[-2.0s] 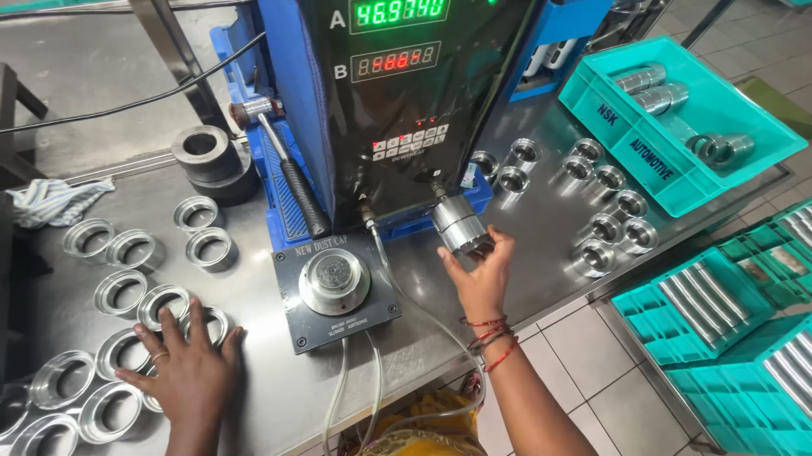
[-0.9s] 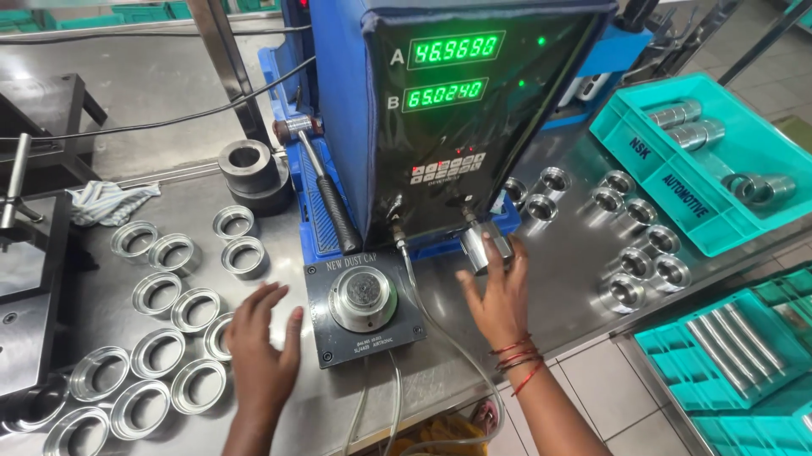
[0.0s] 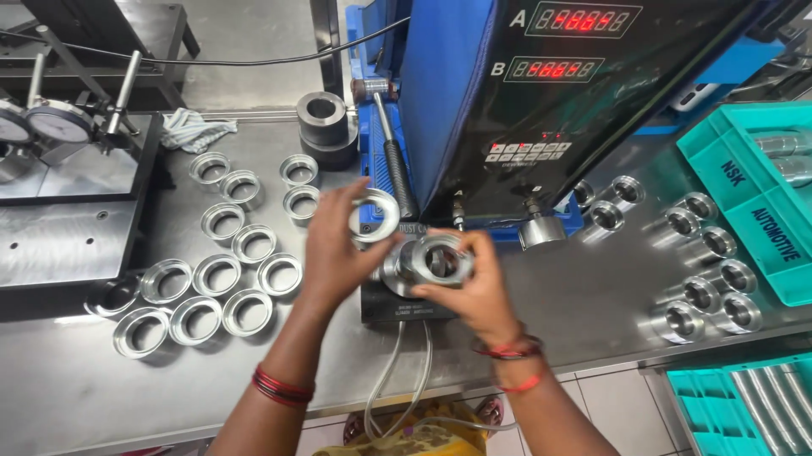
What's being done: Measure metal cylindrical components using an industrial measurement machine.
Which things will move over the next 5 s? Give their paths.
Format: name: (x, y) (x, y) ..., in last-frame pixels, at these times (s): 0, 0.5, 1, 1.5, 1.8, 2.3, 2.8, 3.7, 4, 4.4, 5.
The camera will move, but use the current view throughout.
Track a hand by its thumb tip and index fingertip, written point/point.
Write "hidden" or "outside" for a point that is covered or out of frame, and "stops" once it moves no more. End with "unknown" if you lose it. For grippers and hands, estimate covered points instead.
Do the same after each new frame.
machined steel ring: (373, 215) (328, 261) (316, 241) (316, 241) (316, 241) (316, 241) (316, 241) (316, 241) (316, 241) (290, 253) (273, 270)
machined steel ring: (439, 260) (402, 256) (410, 260) (410, 260) (410, 260) (414, 265) (412, 259) (328, 316) (316, 303) (291, 302) (261, 309)
machined steel ring: (679, 322) (679, 322) (677, 313) (545, 257) (557, 243) (546, 246) (543, 246) (415, 254) (407, 258) stops
machined steel ring: (581, 195) (581, 195) (581, 195) (581, 195) (581, 195) (581, 195) (581, 195) (581, 195) (581, 195) (574, 193) (570, 272)
machined steel ring: (603, 219) (603, 219) (603, 219) (603, 219) (603, 219) (603, 219) (603, 219) (603, 219) (603, 219) (604, 212) (605, 277)
machined steel ring: (624, 193) (624, 193) (624, 193) (624, 193) (624, 193) (624, 193) (624, 193) (624, 193) (624, 193) (624, 187) (621, 243)
left hand: (401, 238)/(365, 179) (345, 281)/(323, 236) (325, 268)/(335, 241) (319, 277)/(327, 252) (301, 279)/(307, 258) (430, 293)/(396, 226) (391, 259)/(370, 213) (350, 337)/(329, 285) (347, 312)/(325, 252) (320, 309)/(303, 256) (296, 293)/(276, 257)
right hand: (425, 287)/(455, 244) (403, 286)/(425, 226) (643, 313)/(713, 318) (511, 264)/(562, 250) (523, 247)/(580, 240) (554, 248)/(577, 236) (544, 252)/(542, 249) (404, 280)/(424, 226) (597, 246)/(595, 234) (578, 206)/(586, 191) (565, 298)/(571, 281)

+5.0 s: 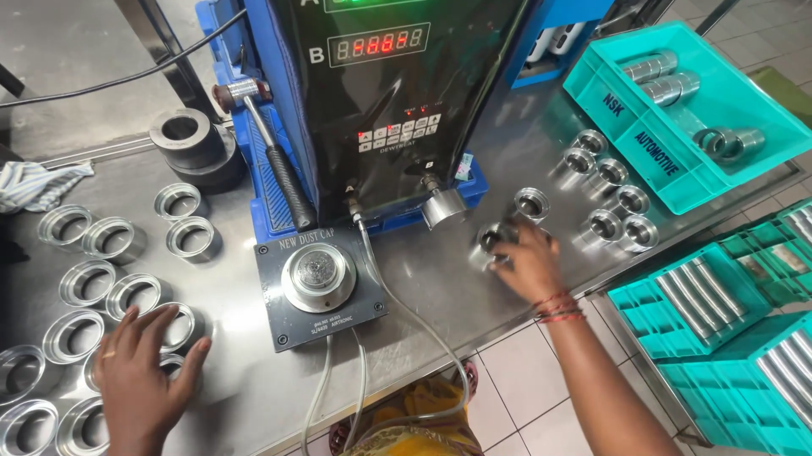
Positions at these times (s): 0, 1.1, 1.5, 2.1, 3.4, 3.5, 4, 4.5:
machined steel ring: (174, 327) (159, 337) (159, 337) (159, 337) (159, 337) (159, 337) hidden hidden
machined steel ring: (170, 374) (147, 395) (147, 395) (147, 395) (147, 395) (147, 395) hidden hidden
machined steel ring: (317, 274) (317, 274) (317, 274) (285, 238) (214, 279) stops
machined steel ring: (492, 243) (451, 220) (455, 219) (366, 262) (316, 269) stops
machined steel ring: (523, 241) (528, 251) (528, 251) (528, 251) (528, 251) (528, 251) (531, 243) (457, 228)
left hand: (207, 344)/(175, 311) (240, 336)/(239, 319) (299, 302)/(275, 264) (316, 271)/(265, 206) (273, 275)/(261, 260) (274, 276)/(260, 261) (276, 277)/(263, 259) (269, 280)/(253, 263)
right hand: (492, 269)/(494, 252) (472, 223)/(473, 216) (470, 221)/(469, 212) (356, 301)/(364, 231) (288, 302)/(297, 221) (294, 300)/(302, 230) (508, 258)/(552, 229) (431, 244)/(481, 222)

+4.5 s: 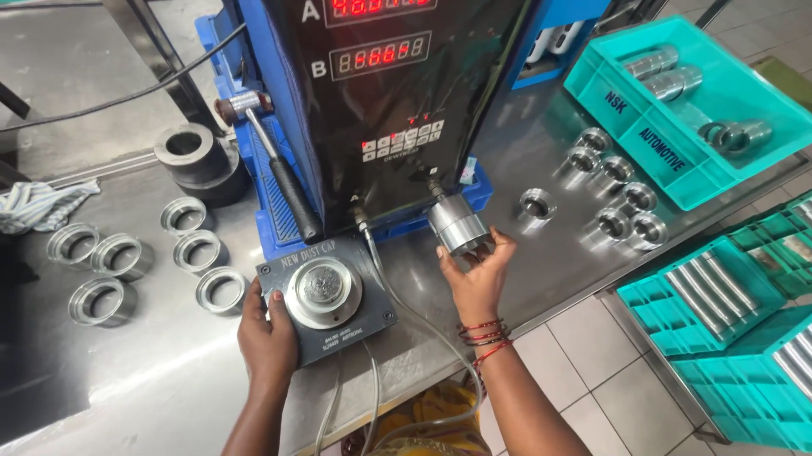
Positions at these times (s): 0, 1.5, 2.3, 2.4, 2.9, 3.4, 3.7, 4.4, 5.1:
machined steel ring: (322, 289) (319, 289) (217, 365) (206, 364) (154, 373) stops
machined steel ring: (464, 233) (465, 242) (321, 286) (321, 289) (321, 289) (321, 289) (321, 289) (326, 283) (338, 284)
machined steel ring: (535, 206) (535, 206) (535, 206) (535, 206) (506, 246) (478, 246) (459, 226) (458, 219) (470, 224)
left hand: (276, 294)/(259, 277) (339, 315)/(298, 251) (249, 370)/(203, 332) (234, 377)/(200, 337) (229, 353)/(234, 316) (215, 362)/(224, 325) (210, 362)/(221, 327) (311, 304)/(282, 263) (355, 312)/(317, 250)
right hand: (438, 251)/(489, 227) (463, 243)/(462, 236) (332, 314)/(335, 243) (404, 267)/(415, 218) (489, 255)/(519, 226) (461, 266)/(497, 235) (436, 246)/(487, 226) (485, 218)/(464, 227) (480, 226)/(474, 229)

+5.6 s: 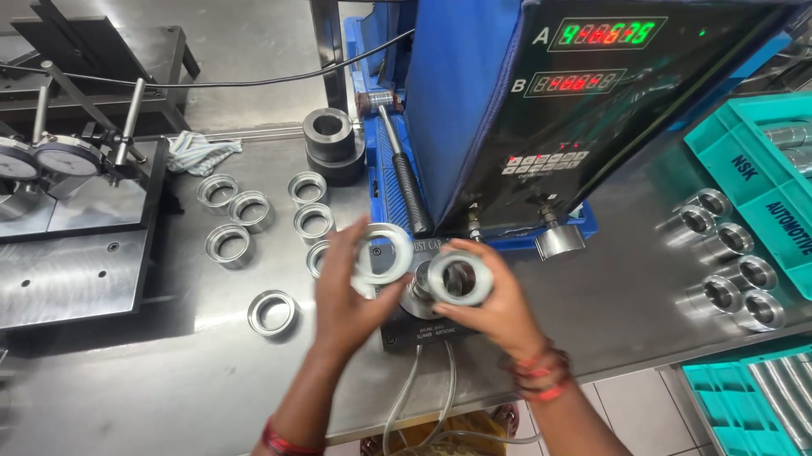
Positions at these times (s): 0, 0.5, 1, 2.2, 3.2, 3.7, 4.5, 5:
machined steel ring: (382, 253) (317, 329) (273, 299) (285, 302) stops
machined steel ring: (459, 277) (421, 283) stops
machined steel ring: (719, 294) (719, 294) (719, 296) (568, 278) (561, 265) (568, 273) (569, 258) (571, 256)
machined steel ring: (754, 272) (754, 272) (754, 279) (606, 266) stops
machined steel ring: (760, 309) (760, 309) (760, 311) (635, 306) stops
left hand: (410, 281)/(367, 216) (338, 344)/(317, 298) (289, 320)/(285, 285) (340, 310)/(339, 291) (320, 321)/(326, 311) (323, 320)/(326, 307) (318, 318)/(322, 310) (318, 315)/(323, 307)
right hand: (444, 311)/(458, 243) (443, 313)/(462, 257) (694, 290)/(735, 280) (538, 291)/(588, 267) (540, 269)/(587, 260) (539, 272)/(589, 254) (541, 266)/(591, 251) (549, 264)/(592, 251)

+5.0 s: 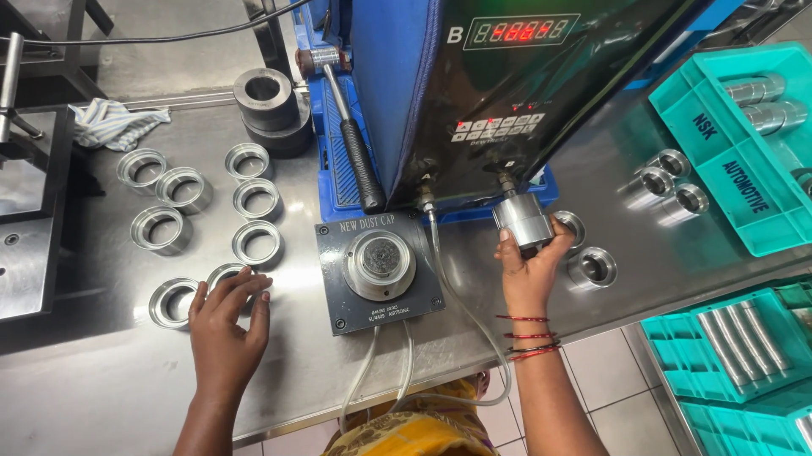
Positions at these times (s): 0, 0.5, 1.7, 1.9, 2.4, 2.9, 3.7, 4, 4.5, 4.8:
machined steel ring: (524, 223) (526, 239) (523, 220) (520, 222) (524, 248) (524, 222) (552, 275) (585, 307) (566, 275) (592, 286)
left hand: (263, 296)/(269, 288) (256, 295)/(262, 285) (275, 290)/(280, 278) (221, 319)/(226, 305) (250, 290)/(255, 278) (238, 302)/(241, 288) (429, 297)/(443, 275) (546, 347)/(549, 306) (587, 348)/(588, 314) (534, 242)/(472, 225)
right hand: (504, 232)/(547, 216) (500, 243)/(548, 225) (503, 230)/(541, 214) (504, 235)/(543, 218) (504, 247)/(544, 228) (509, 232)/(548, 221) (588, 273)/(539, 253) (642, 310)/(553, 268) (598, 276)/(551, 250) (607, 284)/(583, 258)

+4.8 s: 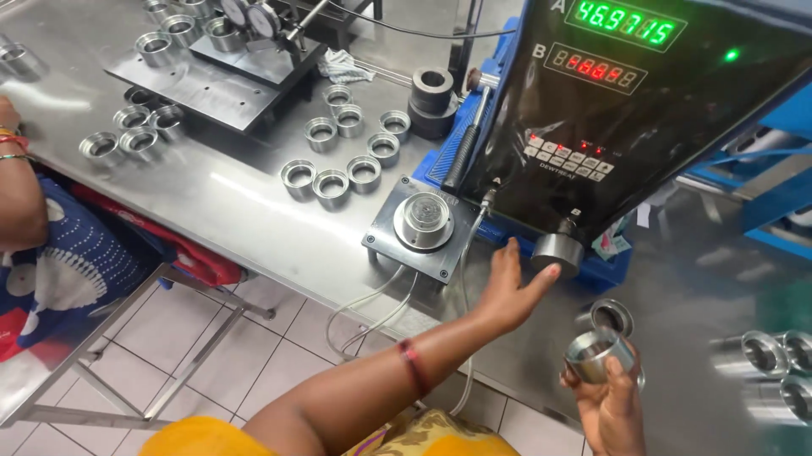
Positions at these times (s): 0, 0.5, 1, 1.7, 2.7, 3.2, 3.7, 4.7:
machined steel ring: (599, 356) (624, 377) (636, 373) (595, 312) (567, 264) (568, 262) (568, 262) (513, 303)
left hand: (558, 273)/(518, 238) (579, 252)/(568, 259) (524, 244)/(574, 266) (493, 344)/(501, 335) (351, 260)/(359, 255) (344, 253)/(354, 247) (346, 247)/(355, 241) (436, 233)/(446, 174)
right hand: (612, 358)/(609, 331) (637, 382)/(616, 364) (645, 374)/(635, 351) (574, 319)/(618, 305) (541, 257)/(593, 278) (545, 257)/(594, 276) (596, 275)/(567, 264) (509, 302)/(536, 291)

